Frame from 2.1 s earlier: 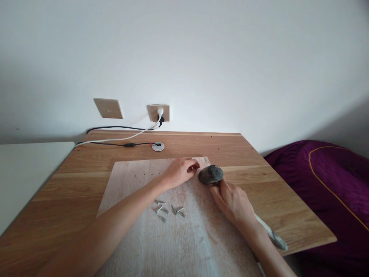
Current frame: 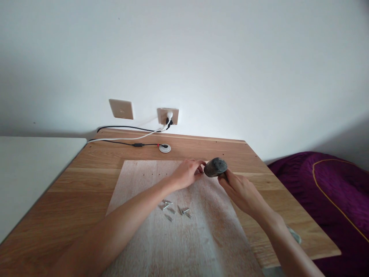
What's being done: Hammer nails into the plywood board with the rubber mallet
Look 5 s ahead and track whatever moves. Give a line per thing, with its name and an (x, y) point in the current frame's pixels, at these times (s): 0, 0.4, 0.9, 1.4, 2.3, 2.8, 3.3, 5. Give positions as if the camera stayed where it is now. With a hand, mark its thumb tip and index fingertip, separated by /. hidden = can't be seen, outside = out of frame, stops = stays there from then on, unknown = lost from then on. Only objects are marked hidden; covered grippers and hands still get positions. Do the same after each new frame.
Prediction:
left hand: (201, 174)/(208, 168) (200, 174)/(209, 166) (201, 174)/(208, 166) (201, 174)/(207, 166) (199, 173)/(207, 164) (199, 173)/(207, 164) (200, 175)/(207, 158) (199, 175)/(206, 160)

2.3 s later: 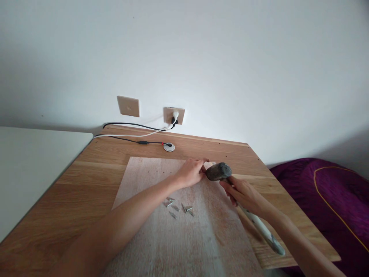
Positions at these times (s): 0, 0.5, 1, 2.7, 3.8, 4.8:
rubber mallet: (219, 172) (219, 171) (225, 163) hidden (216, 171) (222, 176)
left hand: (202, 172)/(210, 164) (202, 173)/(211, 164) (203, 175)/(210, 158) (202, 175)/(210, 160) (201, 173)/(210, 161) (187, 205)/(183, 210)
right hand: (221, 181)/(223, 187) (222, 178)/(222, 186) (229, 174)/(230, 181) unknown

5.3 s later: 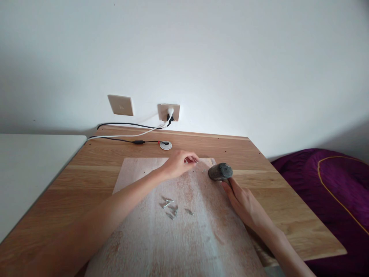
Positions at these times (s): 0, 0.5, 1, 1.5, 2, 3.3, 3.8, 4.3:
rubber mallet: (221, 173) (220, 173) (221, 173) (221, 173) (220, 173) (216, 157) (213, 156) (209, 160)
small silver nail: (195, 162) (193, 168) stops
left hand: (194, 166)/(198, 165) (194, 170)/(195, 170) (193, 171)/(195, 172) (194, 171)/(196, 170) (192, 173)/(198, 166) (188, 170)/(199, 162) stops
right hand: (224, 184)/(219, 183) (224, 183)/(219, 183) (224, 184)/(222, 188) (224, 184)/(220, 184) (224, 182)/(222, 187) (218, 170)/(220, 178) (215, 169)/(216, 176) (212, 172)/(212, 177)

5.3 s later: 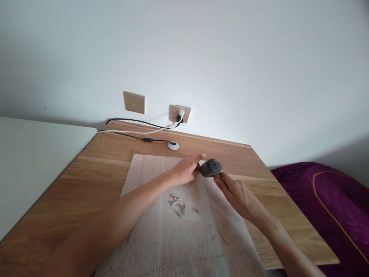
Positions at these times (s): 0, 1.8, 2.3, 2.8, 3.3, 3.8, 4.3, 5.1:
rubber mallet: (211, 168) (217, 180) (217, 181) (216, 179) (205, 167) (203, 167) (203, 167) (216, 157)
left hand: (195, 170)/(206, 157) (190, 169)/(193, 171) (190, 171)/(192, 173) (189, 171)/(197, 165) stops
right hand: (217, 178)/(214, 181) (221, 192)/(216, 194) (221, 192)/(217, 193) (220, 190)/(216, 193) (210, 177)/(209, 182) (208, 176)/(208, 180) (208, 177)/(208, 183) (218, 170)/(219, 177)

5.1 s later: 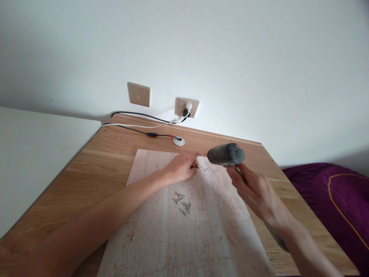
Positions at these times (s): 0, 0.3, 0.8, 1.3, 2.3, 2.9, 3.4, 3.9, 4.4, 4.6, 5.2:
rubber mallet: (226, 155) (209, 168) (209, 165) (212, 164) (215, 180) stops
small silver nail: hidden hidden hidden hidden (185, 196) (190, 176) (188, 168) stops
left hand: (194, 168)/(204, 159) (194, 168)/(204, 159) (193, 167)/(203, 159) (192, 168)/(203, 159) (181, 195)/(182, 188) (180, 175)/(185, 179) (183, 166)/(187, 173) (185, 165)/(188, 169) (186, 165)/(185, 164) (186, 165)/(187, 166) (186, 166)/(188, 168)
right hand: (229, 170)/(229, 177) (215, 178)/(216, 185) (214, 176)/(215, 183) (216, 175)/(217, 183) (220, 194)/(219, 200) stops

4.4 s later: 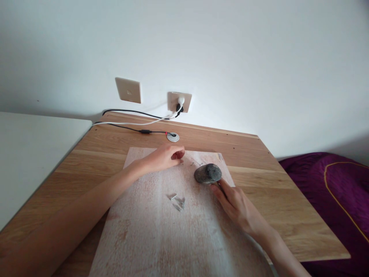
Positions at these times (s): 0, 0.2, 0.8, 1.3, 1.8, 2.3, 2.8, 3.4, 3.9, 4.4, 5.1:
rubber mallet: (208, 175) (208, 174) (208, 175) (208, 174) (208, 175) (198, 158) (219, 147) (208, 150) (200, 154) (204, 153) (204, 171)
left hand: (180, 161)/(179, 160) (179, 161)/(180, 162) (180, 162)/(182, 164) (183, 164)/(182, 165) (180, 164)/(186, 160) (182, 164)/(188, 156) (180, 163)/(188, 156) (180, 163)/(190, 154) (178, 162)/(191, 153) (179, 162)/(191, 152) (183, 173)/(189, 178)
right hand: (212, 187)/(214, 195) (212, 187)/(214, 195) (212, 187)/(213, 194) (212, 187)/(214, 194) (211, 186)/(212, 193) (201, 170)/(201, 175) (216, 163)/(218, 174) (207, 164)/(210, 173) (204, 166)/(205, 173) (206, 167)/(207, 175) (207, 184)/(207, 190)

